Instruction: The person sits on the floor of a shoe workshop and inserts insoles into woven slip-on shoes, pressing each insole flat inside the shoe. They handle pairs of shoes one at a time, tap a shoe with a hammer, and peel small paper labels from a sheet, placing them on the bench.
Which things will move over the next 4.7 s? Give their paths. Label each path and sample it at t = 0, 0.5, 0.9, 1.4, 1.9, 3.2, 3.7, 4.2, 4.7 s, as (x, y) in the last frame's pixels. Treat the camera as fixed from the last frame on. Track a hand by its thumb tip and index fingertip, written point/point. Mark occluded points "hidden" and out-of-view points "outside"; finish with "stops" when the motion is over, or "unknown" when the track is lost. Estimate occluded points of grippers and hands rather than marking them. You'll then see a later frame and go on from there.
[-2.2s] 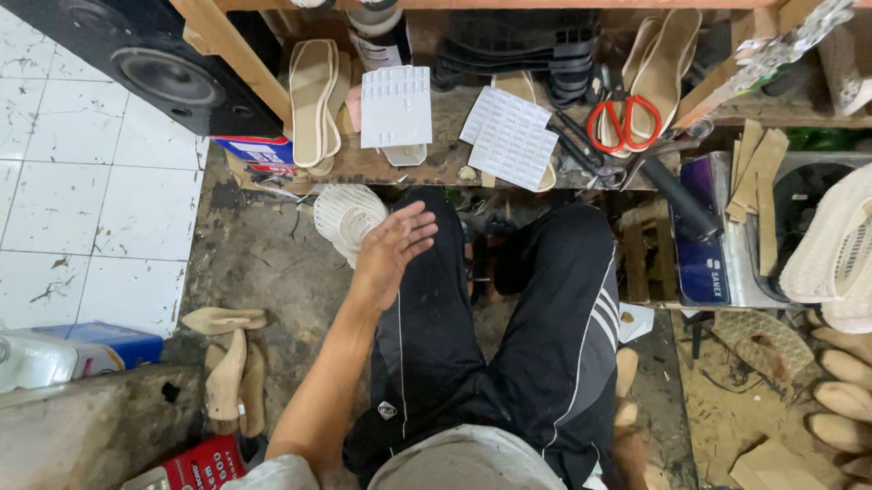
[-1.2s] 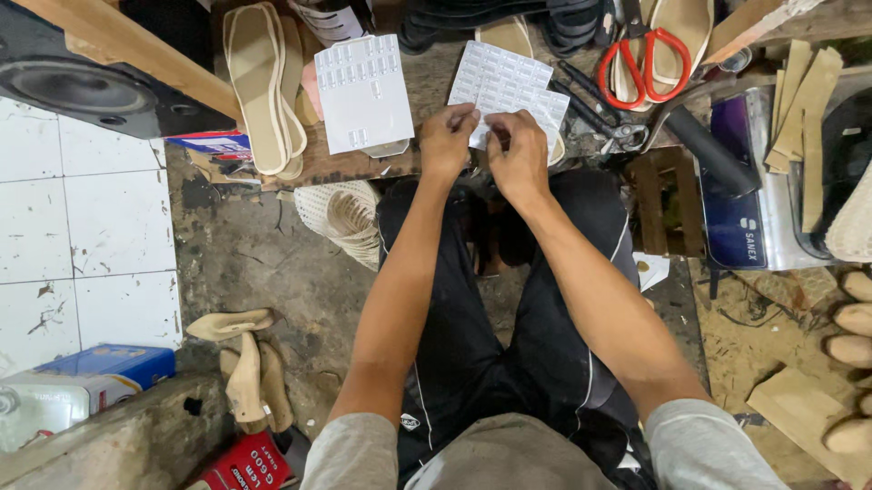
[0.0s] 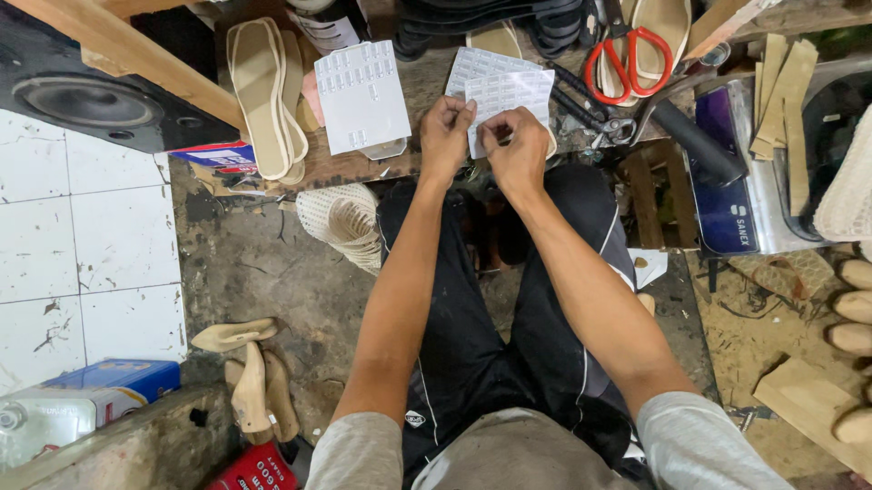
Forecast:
white sheet of small labels: (510, 103) (507, 100) (504, 102) (494, 92) (484, 86) stops
pair of cream woven shoes with black soles: outside outside outside outside outside (530, 252) (529, 250) (530, 237) (530, 239)
left hand: (473, 101)/(469, 109) (470, 104)/(465, 109) (472, 104)/(465, 109) (466, 120)/(446, 80) outside (533, 383)/(532, 364) stops
right hand: (484, 128)/(492, 124) (484, 128)/(493, 125) (486, 134)/(501, 88) (500, 114)/(550, 62) (532, 131)/(588, 81) (574, 281)/(632, 228) (570, 274)/(623, 224) (503, 263)/(512, 256) (494, 265)/(502, 259)

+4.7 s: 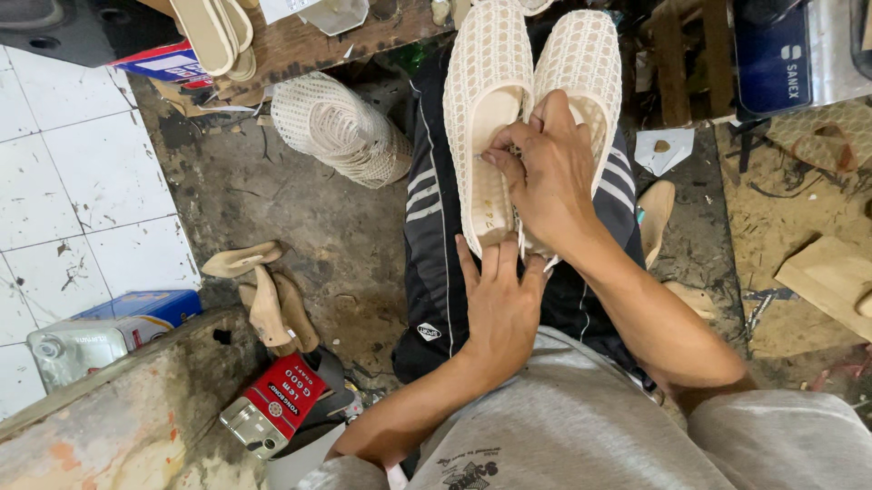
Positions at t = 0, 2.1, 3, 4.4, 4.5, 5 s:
pair of cream woven shoes with black soles: (529, 122) hidden outside stops
left hand: (539, 277)/(533, 261) (454, 225)/(442, 199) (436, 222)/(435, 202) (427, 221)/(426, 205) stops

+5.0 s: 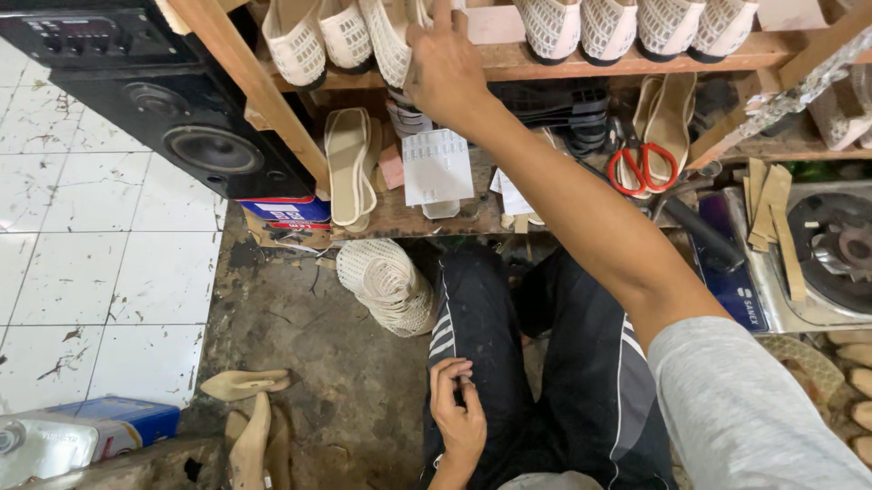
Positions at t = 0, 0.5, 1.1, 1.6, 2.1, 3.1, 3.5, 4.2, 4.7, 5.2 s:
cream woven slip-on shoe: (549, 27) (549, 27) (549, 27) (549, 27) (549, 27) (549, 27) outside (583, 364) (562, 370) (546, 376)
wooden shoe last: hidden outside outside outside outside outside outside (552, 345) (538, 368) hidden
left hand: (464, 379)/(468, 365) (480, 370)/(471, 337) (400, 51)/outside unknown
right hand: (411, 90)/(413, 42) (562, 275)/(583, 228) (574, 323)/(613, 276) (576, 323)/(615, 277) (576, 323)/(617, 277) (542, 108)/(598, 46) (520, 5)/outside (582, 296)/(585, 279) (549, 305)/(558, 291) (533, 281)/(526, 297)

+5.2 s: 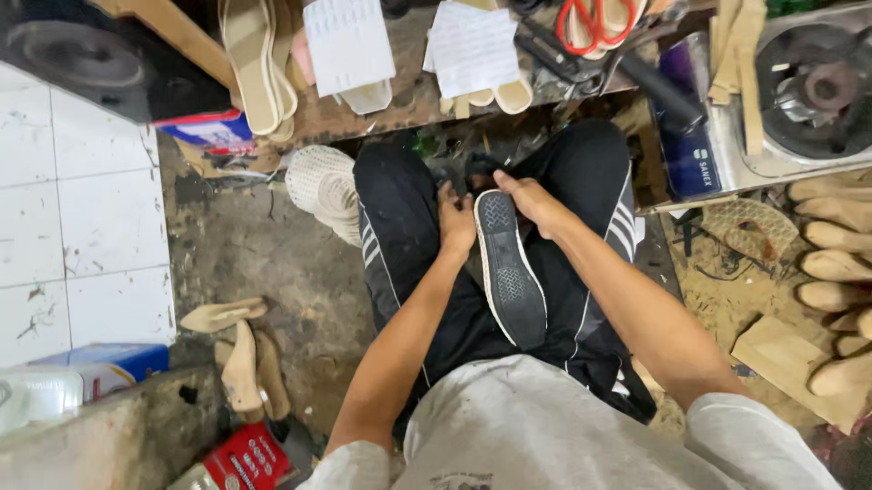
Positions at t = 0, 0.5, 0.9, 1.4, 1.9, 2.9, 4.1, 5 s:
cream woven slip-on shoe: (510, 269) (496, 281) (492, 298) (487, 315) (490, 320) (496, 293) (380, 159) (452, 175)
left hand: (471, 187)/(458, 178) (465, 187)/(477, 186) (455, 204)/(465, 204) (451, 223)/(461, 222) (453, 230)/(462, 229) (459, 181)/(484, 189) (314, 168)/(399, 127) (385, 143)/(454, 118)
right hand: (491, 174)/(487, 193) (466, 194)/(468, 203) (466, 206)/(467, 217) (465, 225)/(463, 236) (463, 230)/(465, 243) (502, 230)/(471, 261) (476, 283)/(475, 232) (486, 287)/(491, 277)

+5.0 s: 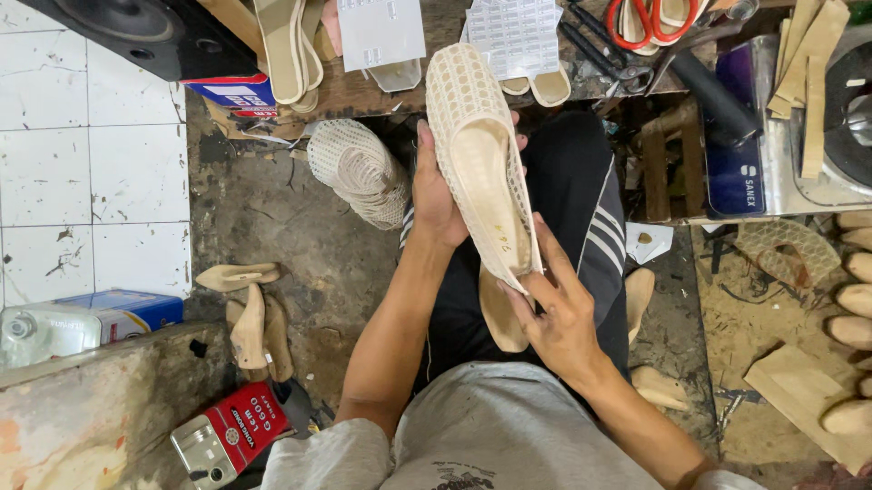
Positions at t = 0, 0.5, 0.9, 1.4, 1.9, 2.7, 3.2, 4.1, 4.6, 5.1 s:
cream woven slip-on shoe: (482, 163) (613, 240) (632, 267) (562, 190) (496, 157) outside (528, 11) stops
cream woven slip-on shoe: outside outside outside outside outside outside outside outside outside (535, 269)
wooden shoe last: (501, 310) (501, 310) (501, 310) (501, 310) (501, 310) (507, 275) (558, 278) hidden hidden hidden
wooden shoe last: hidden hidden hidden hidden hidden hidden hidden hidden outside (496, 158)
left hand: (415, 122)/(492, 101) (555, 302)/(555, 250) (557, 288)/(563, 264) (550, 258)/(542, 211) (427, 127)/(519, 120) (472, 200)/(480, 189) (474, 195)/(486, 195) outside outside (447, 202)/(485, 214)
right hand: (504, 284)/(510, 275) (588, 233)/(599, 191) (602, 258)/(626, 245) (560, 259)/(626, 190) (516, 291)/(526, 277) (507, 155)/(530, 88) (553, 294)/(584, 223) (641, 319)/(645, 311) (646, 289)/(672, 263) (547, 296)/(539, 254)

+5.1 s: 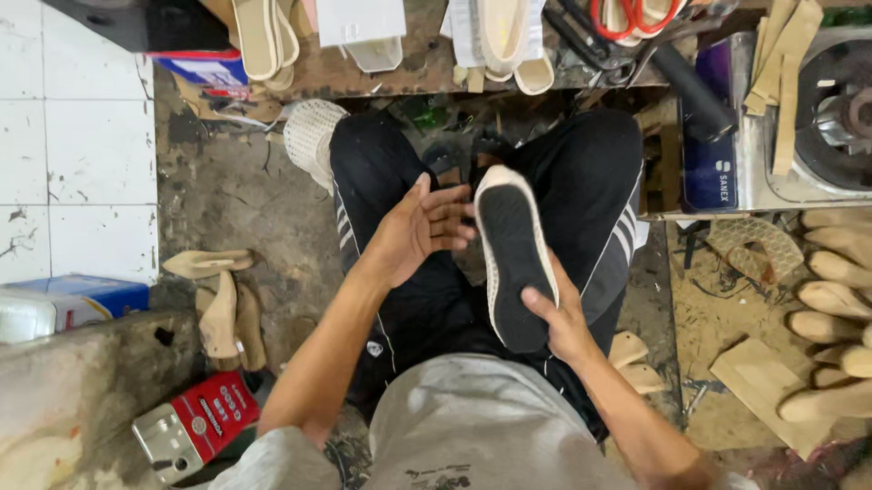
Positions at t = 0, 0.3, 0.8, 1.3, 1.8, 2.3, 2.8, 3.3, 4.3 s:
cream woven slip-on shoe: (515, 259) (519, 247) (520, 258) (495, 263) (490, 268) (491, 292) (493, 306) (497, 281) (404, 166)
wooden shoe last: (479, 145) (487, 236) hidden hidden hidden hidden hidden hidden (496, 288)
left hand: (428, 189)/(467, 203) (444, 192)/(471, 195) (464, 190)/(496, 196) (468, 194)/(471, 187) (479, 172)/(486, 176) (471, 190)/(484, 189) (470, 210)/(484, 209) (483, 171)/(502, 172) (348, 169)/(455, 148)
right hand: (526, 286)/(519, 245) (549, 247)/(502, 248) (542, 259)/(503, 269) (523, 230)/(514, 225) (478, 174)/(479, 185) (479, 194)/(478, 206) (478, 210)/(480, 224) (512, 192)/(488, 208) (476, 234)/(462, 198)

